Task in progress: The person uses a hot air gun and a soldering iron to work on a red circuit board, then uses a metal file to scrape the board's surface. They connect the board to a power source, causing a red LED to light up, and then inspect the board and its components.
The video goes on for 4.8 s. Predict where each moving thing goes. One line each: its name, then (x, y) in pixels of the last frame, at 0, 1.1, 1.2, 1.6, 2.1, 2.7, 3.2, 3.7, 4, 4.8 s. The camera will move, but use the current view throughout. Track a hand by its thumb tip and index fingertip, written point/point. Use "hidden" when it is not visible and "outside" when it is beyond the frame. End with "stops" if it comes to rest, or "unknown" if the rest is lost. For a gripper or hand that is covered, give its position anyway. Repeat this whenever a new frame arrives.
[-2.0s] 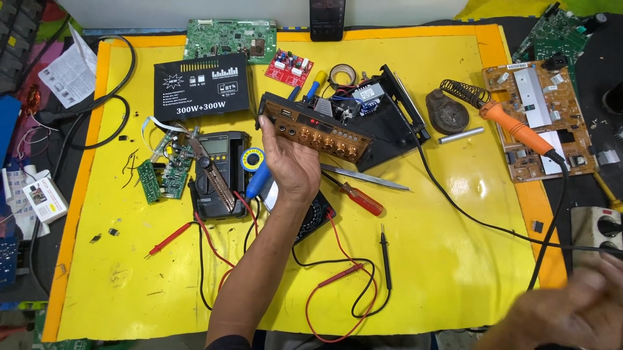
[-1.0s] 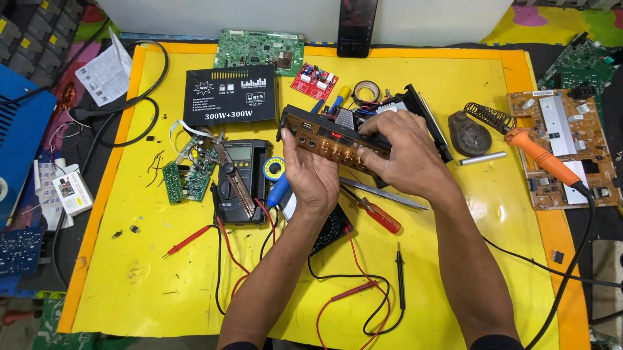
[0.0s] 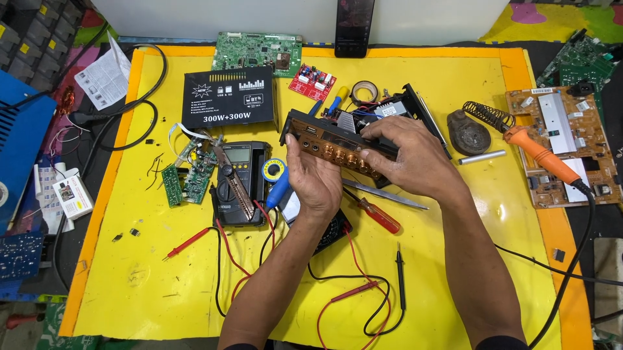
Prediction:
left hand: (287, 131)/(295, 111) (302, 124)/(302, 125) (299, 124)/(297, 126) (294, 125)/(299, 126) (288, 126)/(301, 120) (287, 126)/(300, 118) (290, 126)/(300, 117) (298, 128)/(304, 123) (307, 129)/(306, 127) (305, 133)/(309, 124)
right hand: (367, 154)/(364, 140) (384, 125)/(378, 118) (384, 122)/(378, 119) (374, 132)/(375, 134) (371, 139)/(373, 140) (373, 137)/(375, 136) (369, 129)/(371, 133) (411, 117)/(400, 115) (405, 121)/(388, 105) (390, 124)/(378, 95)

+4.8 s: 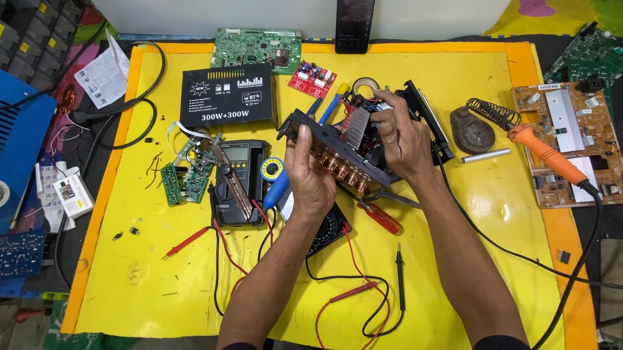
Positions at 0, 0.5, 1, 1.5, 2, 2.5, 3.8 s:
right hand: (388, 122)/(377, 92) (379, 134)/(372, 96) (377, 135)/(371, 96) (375, 134)/(370, 96) (375, 133)/(371, 97) (375, 131)/(371, 97) (382, 125)/(379, 96)

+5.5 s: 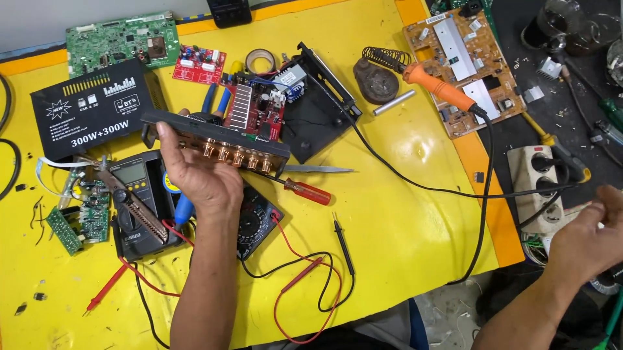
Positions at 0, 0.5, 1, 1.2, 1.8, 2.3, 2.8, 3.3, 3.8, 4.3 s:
copper-faced amplifier panel with red circuit board: (226, 138) (223, 140) (229, 135) (223, 136) (226, 138) (233, 139) (249, 93) (248, 102) (244, 106) (238, 105)
black power cord: (428, 189) (436, 189) (435, 223) (342, 234) (351, 220) stops
left hand: (163, 127)/(170, 105) (160, 125)/(178, 110) (161, 130)/(176, 118) (156, 123)/(173, 112) (181, 126)/(181, 116) (199, 129)/(187, 108) (254, 128)/(195, 85) (267, 129)/(217, 83) (265, 132)/(228, 94) (252, 125)/(224, 104)
right hand: (602, 203)/(604, 189) (558, 179)/(554, 199) (538, 209)/(533, 198) (400, 227)/(389, 210) (275, 104)/(270, 111) (270, 157)/(257, 119) (281, 126)/(271, 109) (280, 125)/(269, 112) (286, 115)/(276, 101) (296, 97)/(282, 87)

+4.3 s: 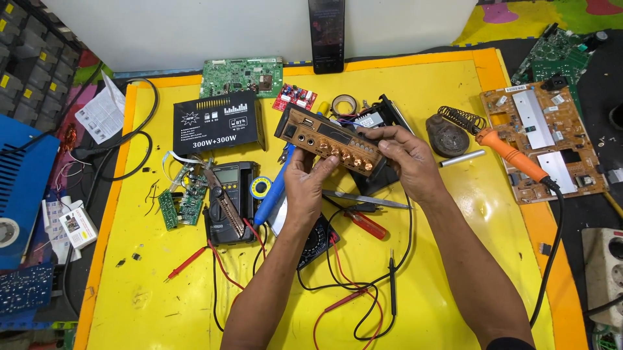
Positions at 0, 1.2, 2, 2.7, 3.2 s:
copper-faced amplifier panel with red circuit board: (330, 139) (332, 143) (335, 144) (342, 148) (341, 148)
left hand: (338, 157)/(317, 136) (342, 156)/(322, 142) (346, 159)/(322, 140) (350, 166)/(324, 142) (350, 165)/(327, 145)
right hand: (380, 142)/(369, 131) (378, 143)/(367, 135) (378, 144)/(366, 135) (366, 152)/(371, 138) (370, 152)/(371, 142)

